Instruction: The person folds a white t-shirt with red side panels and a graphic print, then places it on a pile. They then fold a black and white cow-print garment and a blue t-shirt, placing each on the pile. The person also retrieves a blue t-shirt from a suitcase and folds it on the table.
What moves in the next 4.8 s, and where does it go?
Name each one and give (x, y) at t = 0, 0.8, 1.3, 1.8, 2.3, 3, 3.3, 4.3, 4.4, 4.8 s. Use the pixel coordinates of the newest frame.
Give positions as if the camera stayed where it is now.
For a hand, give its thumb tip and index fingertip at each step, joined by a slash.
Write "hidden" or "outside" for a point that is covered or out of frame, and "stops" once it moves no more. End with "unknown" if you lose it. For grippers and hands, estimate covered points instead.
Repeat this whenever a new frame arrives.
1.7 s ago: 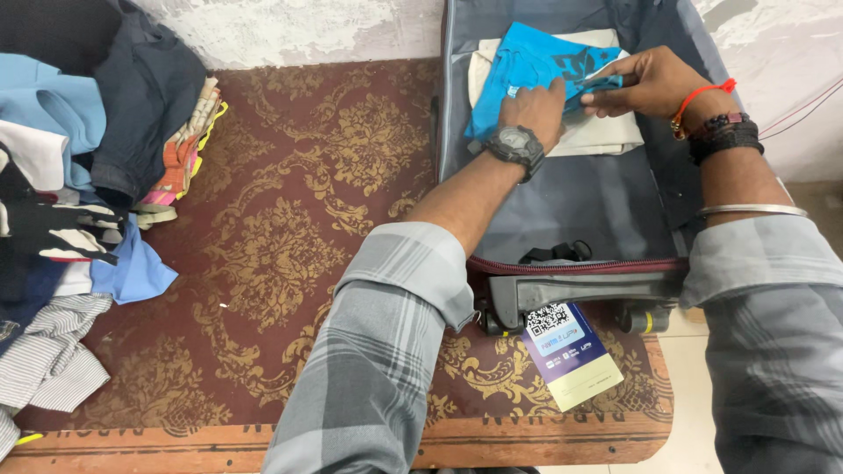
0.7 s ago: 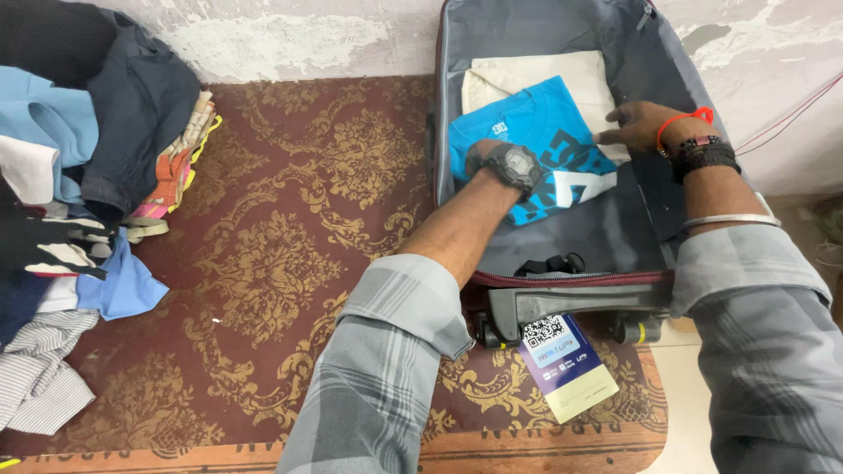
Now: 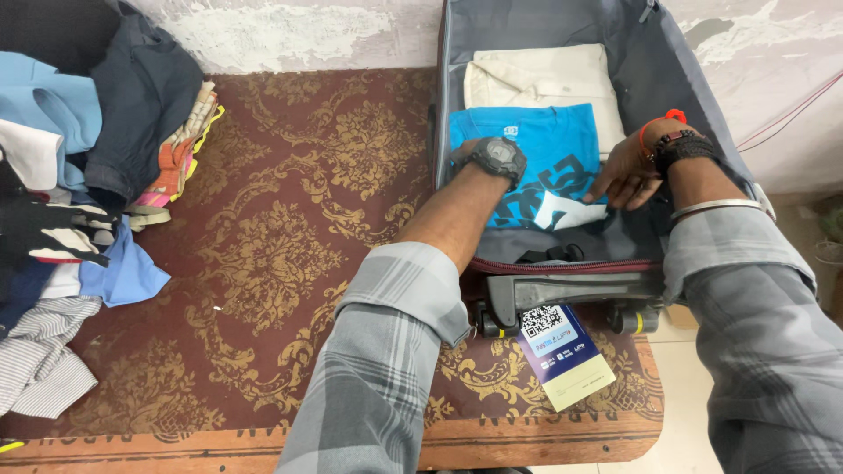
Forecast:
bright blue printed t-shirt: (533, 169) (535, 172) (537, 174) (536, 171) (536, 176) (537, 173) (542, 172) (550, 182) stops
left hand: (504, 176)/(500, 171) (500, 175)/(494, 169) (498, 174)/(491, 166) (501, 176)/(492, 166) (504, 177)/(493, 166) (507, 177)/(495, 164) (507, 177)/(495, 164) (515, 172)/(500, 159) (522, 166)/(505, 153) (523, 158)/(507, 145)
right hand: (587, 195)/(610, 196) (594, 169)/(611, 181) (607, 160)/(620, 174) (604, 161)/(622, 173) (617, 169)/(627, 182) (580, 170)/(605, 170) (591, 176)/(612, 176) (591, 172)/(612, 180) (587, 170)/(619, 176) (584, 162)/(601, 170)

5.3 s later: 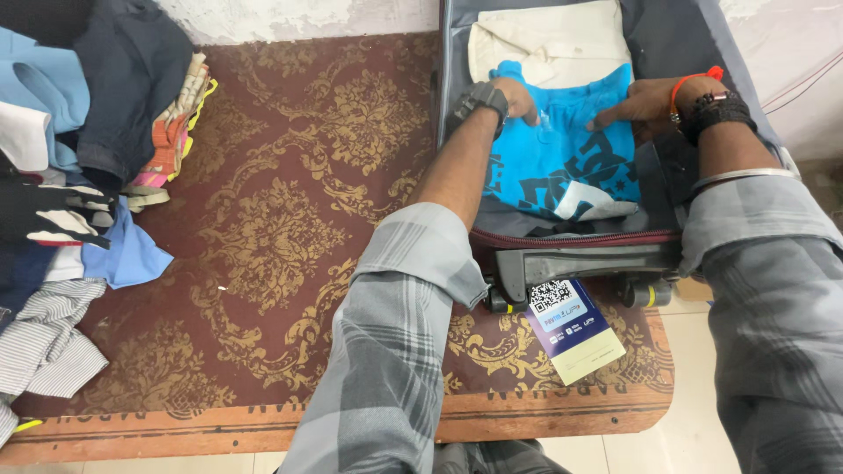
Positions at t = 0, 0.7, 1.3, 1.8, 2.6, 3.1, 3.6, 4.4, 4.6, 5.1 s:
bright blue printed t-shirt: (560, 145) (561, 151) (561, 145) (563, 142) (439, 244) (297, 347) (288, 340) (296, 331) stops
left hand: (534, 124)/(516, 109) (529, 161)/(516, 135) (527, 171)/(515, 147) (520, 118)/(509, 110) (309, 183)/(281, 97) (219, 348)/(218, 315) (235, 338)/(188, 306) (286, 324)/(238, 278) stops
right hand: (591, 128)/(610, 132) (587, 147)/(618, 145) (593, 154)/(615, 161) (584, 124)/(604, 123) (527, 208)/(513, 182) (367, 334)/(361, 316) (345, 339)/(354, 284) (323, 346)/(331, 281) (324, 346)/(332, 281) unknown

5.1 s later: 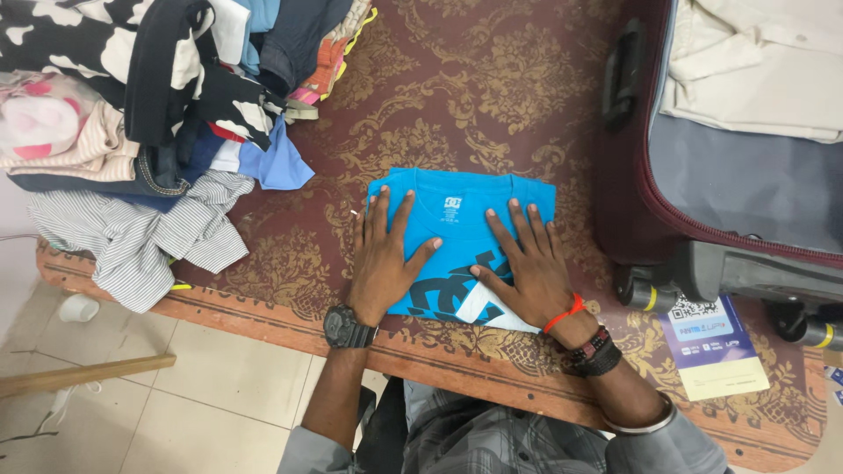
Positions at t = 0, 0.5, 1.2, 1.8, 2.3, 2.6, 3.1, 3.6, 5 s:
left hand: (440, 245)/(407, 193) (428, 275)/(400, 228) (423, 296)/(403, 236) (425, 296)/(399, 241) (423, 305)/(400, 250) (427, 320)/(397, 253) (404, 311)/(414, 292) (423, 319)/(417, 251) (410, 322)/(400, 251)

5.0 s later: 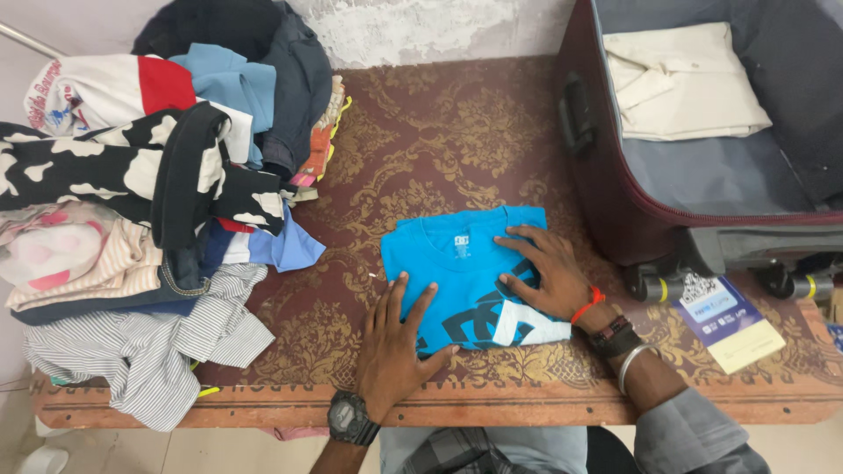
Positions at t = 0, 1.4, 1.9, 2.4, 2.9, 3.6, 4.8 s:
bright blue printed t-shirt: (470, 279) (470, 279) (470, 248) (470, 245) (467, 248) (469, 244) (462, 263)
left hand: (455, 353)/(432, 286) (449, 345)/(430, 280) (426, 290)/(414, 245) (439, 301)/(412, 248) (434, 292)/(409, 250) (414, 215)/(401, 180) (379, 377)/(390, 347)
right hand: (503, 282)/(497, 241) (502, 276)/(498, 238) (503, 266)/(506, 221) (516, 229)/(525, 188) (518, 221)/(527, 193) (522, 228)/(533, 203) (541, 384)/(522, 365)

